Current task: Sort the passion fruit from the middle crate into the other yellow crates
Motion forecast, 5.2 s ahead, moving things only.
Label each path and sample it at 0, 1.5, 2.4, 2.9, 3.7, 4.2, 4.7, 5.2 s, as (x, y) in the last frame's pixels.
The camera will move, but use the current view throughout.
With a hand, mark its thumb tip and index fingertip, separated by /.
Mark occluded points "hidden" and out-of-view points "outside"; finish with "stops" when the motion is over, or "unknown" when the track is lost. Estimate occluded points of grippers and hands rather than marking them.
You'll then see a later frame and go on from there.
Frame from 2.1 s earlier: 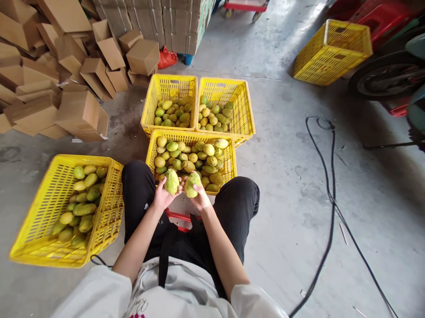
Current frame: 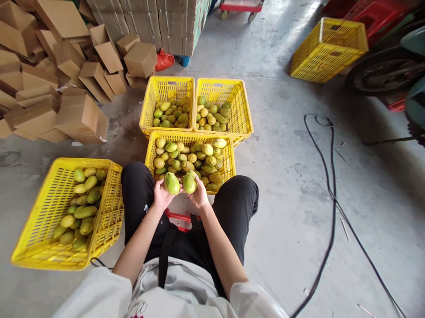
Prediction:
green-yellow oval fruit: (171, 184) hidden (170, 185) (170, 195) (174, 197) (176, 190) (179, 190) (179, 193)
green-yellow oval fruit: (189, 183) (189, 187) (186, 184) (190, 197) (202, 196) (200, 188) (205, 192) (207, 189)
right hand: (195, 177)/(191, 171) (193, 178)/(186, 176) (191, 176)/(186, 170) (193, 193)/(191, 181) (209, 191)/(202, 179) (210, 186)/(206, 176) (211, 184)/(206, 176) (213, 185)/(210, 174)

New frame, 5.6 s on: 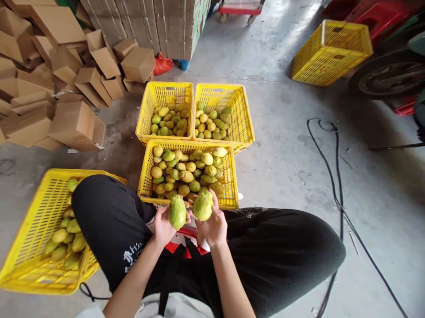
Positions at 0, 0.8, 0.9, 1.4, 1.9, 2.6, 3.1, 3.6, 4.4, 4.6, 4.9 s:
right hand: (214, 205)/(211, 189) (214, 205)/(210, 192) (212, 206)/(209, 195) (213, 205)/(206, 193) (208, 206)/(202, 196) (211, 205)/(200, 200) (212, 210)/(208, 198) (213, 205)/(209, 194) (213, 205)/(203, 197) (208, 212)/(204, 198) (208, 208)/(201, 197)

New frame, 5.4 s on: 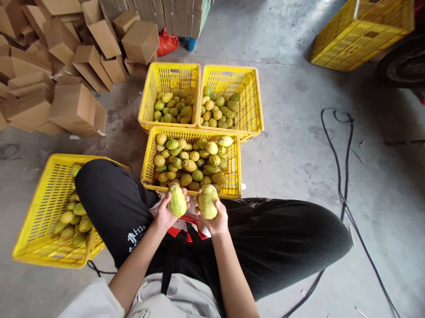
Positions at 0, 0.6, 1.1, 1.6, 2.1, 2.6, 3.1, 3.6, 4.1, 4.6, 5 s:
green-yellow oval fruit: (208, 201) (207, 197) (208, 199) (211, 193) (207, 192) (205, 195) (212, 197) (202, 195) (207, 198) stops
right hand: (215, 199)/(208, 187) (219, 193)/(208, 186) (218, 193)/(211, 184) (216, 194)/(215, 179) (218, 191)/(215, 178) (217, 192)/(209, 183) (218, 195)/(212, 181) (214, 193)/(209, 185) (213, 194)/(207, 184) stops

